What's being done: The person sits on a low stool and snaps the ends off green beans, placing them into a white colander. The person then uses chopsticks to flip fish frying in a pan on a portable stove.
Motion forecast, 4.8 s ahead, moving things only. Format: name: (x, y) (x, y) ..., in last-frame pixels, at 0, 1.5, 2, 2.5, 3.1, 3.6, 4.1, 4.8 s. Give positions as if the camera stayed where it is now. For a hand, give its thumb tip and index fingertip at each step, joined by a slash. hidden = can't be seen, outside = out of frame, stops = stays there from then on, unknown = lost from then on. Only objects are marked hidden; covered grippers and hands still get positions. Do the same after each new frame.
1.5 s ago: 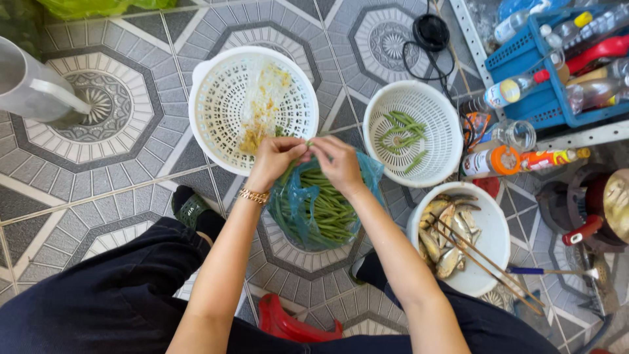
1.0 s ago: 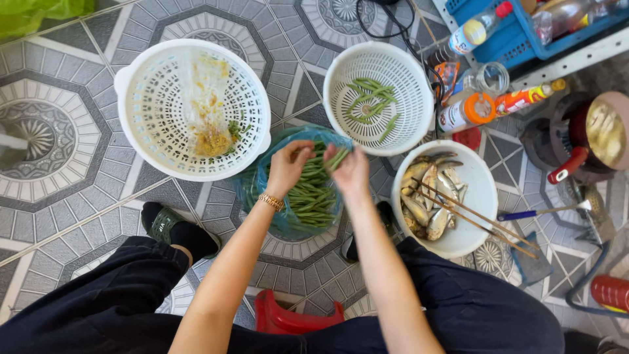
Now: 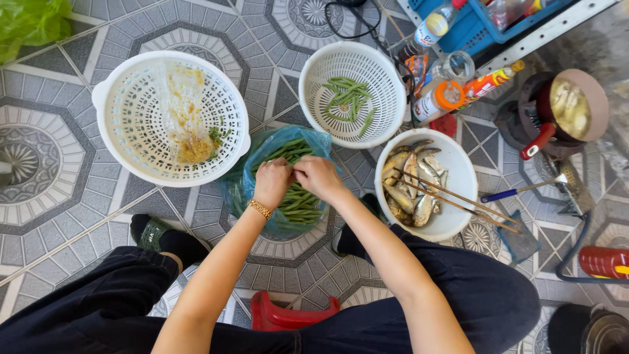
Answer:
green bean: hidden (199, 117) (199, 120) (215, 132) (196, 133) (201, 135) (196, 135) (230, 134)
left hand: (296, 175)/(292, 172) (158, 114)/(162, 99) (166, 119)/(167, 105) (204, 129)/(208, 123) (189, 133)/(186, 123) (198, 136)/(199, 127) (192, 140)/(197, 129) (221, 135)/(224, 127)
right hand: (297, 172)/(298, 170) (259, 146)/(254, 140) (264, 150)/(256, 147) (261, 157)/(256, 155) (257, 147)/(249, 145) (252, 155)/(245, 155) (236, 128)/(234, 116) (257, 135)/(250, 138)

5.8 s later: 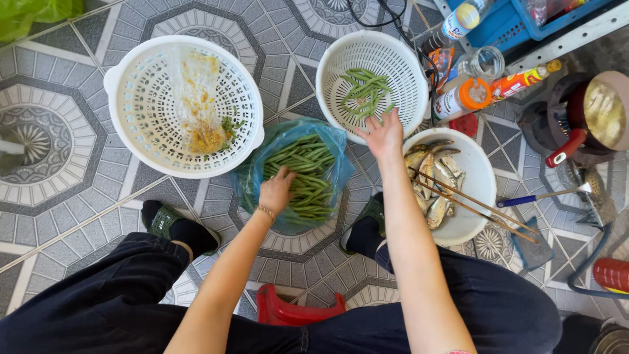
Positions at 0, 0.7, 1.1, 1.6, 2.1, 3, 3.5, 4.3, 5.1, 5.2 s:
green bean: hidden hidden (309, 158) (305, 141) (286, 134) (252, 150) (252, 138) hidden hidden hidden
left hand: (290, 190)/(294, 176) (307, 173)/(301, 167) (305, 161)/(304, 156) (303, 139)/(308, 138) (275, 126)/(282, 125) (253, 130)/(260, 129) (235, 133)/(243, 122) (287, 176)/(285, 172) (315, 157)/(313, 153) (315, 155)/(314, 150)
right hand: (394, 111)/(379, 113) (306, 169)/(306, 161) (319, 159)/(319, 159) (331, 149)/(325, 146) (316, 161)/(311, 158) (298, 165)/(293, 165) (266, 113)/(248, 120) (372, 123)/(365, 123) (338, 157)/(335, 151) (341, 154)/(340, 149)

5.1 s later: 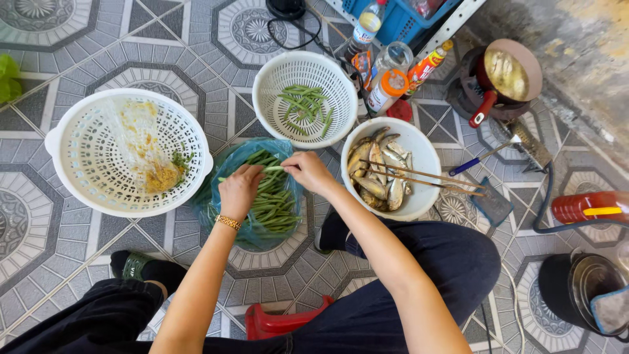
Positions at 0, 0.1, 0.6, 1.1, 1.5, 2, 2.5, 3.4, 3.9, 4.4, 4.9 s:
green bean: (267, 169) (269, 164) (274, 155) (250, 160) (207, 149) (199, 151) (149, 168) (172, 158) (216, 161) (262, 165) hidden
left hand: (263, 173)/(261, 170) (261, 170)/(259, 166) (270, 168)/(270, 159) (235, 154)/(245, 146) (184, 144)/(195, 132) (176, 151)/(187, 139) (119, 171)/(130, 161) (146, 159)/(153, 152) (215, 162)/(221, 157) (258, 175)/(253, 166) (252, 207)/(247, 196)
right hand: (285, 168)/(282, 163) (287, 164)/(285, 160) (292, 152)/(287, 150) (295, 151)/(290, 151) (269, 165)/(264, 166) (256, 172)/(252, 170) (214, 166)/(212, 164) (216, 154)/(213, 161) (230, 165)/(232, 174) (280, 151)/(259, 156) (329, 94)/(327, 98)

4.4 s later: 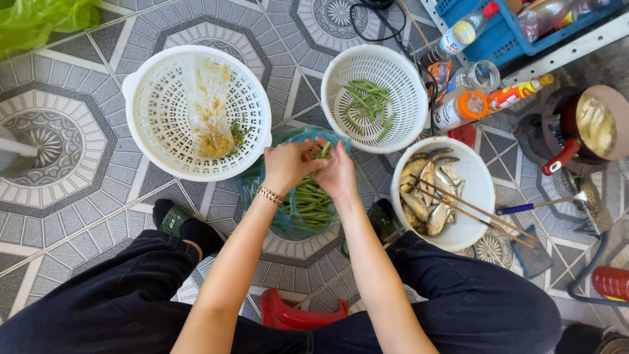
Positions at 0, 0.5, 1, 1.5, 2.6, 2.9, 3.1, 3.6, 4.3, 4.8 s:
green bean: hidden hidden hidden (304, 157) (297, 131) (278, 120) (271, 123) (231, 123) (246, 128) (285, 142)
left hand: (320, 161)/(316, 150) (294, 187)/(291, 175) (302, 181)/(302, 181) (289, 153)/(290, 146) (298, 136)/(304, 130) (282, 126)/(284, 123) (275, 129)/(278, 128) (231, 127)/(243, 126) (245, 132)/(246, 124) (285, 150)/(284, 133)
right hand: (342, 141)/(321, 140) (409, 94)/(400, 97) (323, 179)/(322, 173) (327, 166)/(325, 165) (352, 152)/(346, 144) (317, 159)/(310, 161) (305, 163)/(300, 162) (278, 137)/(273, 134) (258, 127)/(259, 125) (293, 155)/(289, 141)

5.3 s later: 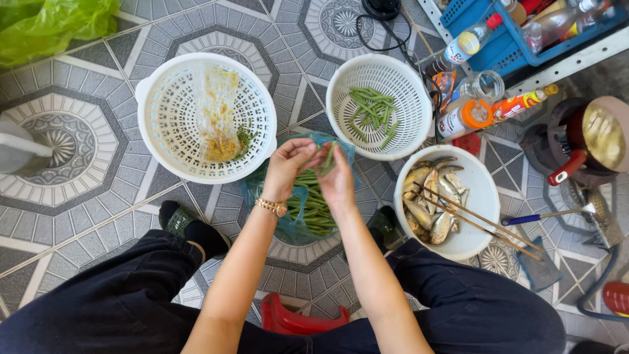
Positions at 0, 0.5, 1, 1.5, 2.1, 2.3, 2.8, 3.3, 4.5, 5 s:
green bean: hidden hidden hidden (321, 158) (317, 151) (296, 154) (251, 134) (260, 151) (260, 134) (324, 151)
left hand: (312, 148)/(314, 142) (307, 171)/(310, 164) (306, 170)/(307, 170) (311, 160)/(311, 157) (311, 154)/(307, 150) (293, 140)/(294, 136) (240, 124)/(248, 119) (248, 136)/(258, 132) (272, 140)/(273, 138) (325, 160)/(320, 144)
right hand: (337, 148)/(328, 150) (423, 111)/(402, 120) (342, 161)/(340, 157) (336, 162)/(333, 158) (336, 152)/(331, 151) (334, 151)/(328, 151) (293, 164)/(288, 163) (273, 151)/(266, 149) (281, 143)/(278, 146) (343, 145)/(326, 144)

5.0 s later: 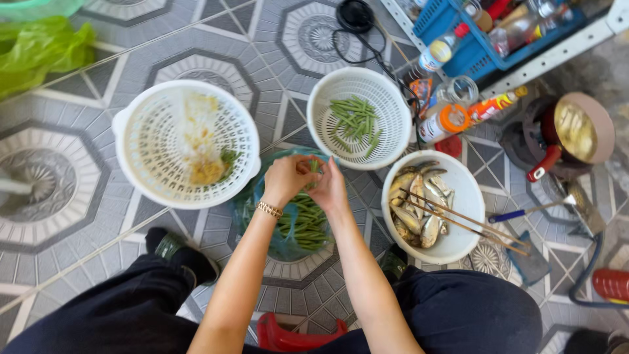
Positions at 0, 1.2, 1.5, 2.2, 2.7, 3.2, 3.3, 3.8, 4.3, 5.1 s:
pair of long wooden chopsticks: (466, 221) (415, 213) (417, 211) (589, 229) (582, 192) (565, 177) (563, 176) (558, 177) (575, 187) (584, 192)
small fried fish: hidden (578, 143) (578, 143) (578, 143) (578, 143) (576, 144) (575, 146) (580, 149) (569, 144) (559, 147)
left hand: (314, 177)/(308, 162) (376, 197)/(375, 188) (428, 191)/(428, 180) (534, 217)/(535, 211) stops
right hand: (332, 160)/(316, 160) (469, 229)/(458, 231) (464, 220)/(456, 218) (626, 265)/(614, 259) (599, 205)/(594, 201) (577, 186)/(576, 183) (574, 184)/(573, 181) (560, 185)/(564, 183) (607, 204)/(593, 202) (621, 211)/(605, 210)

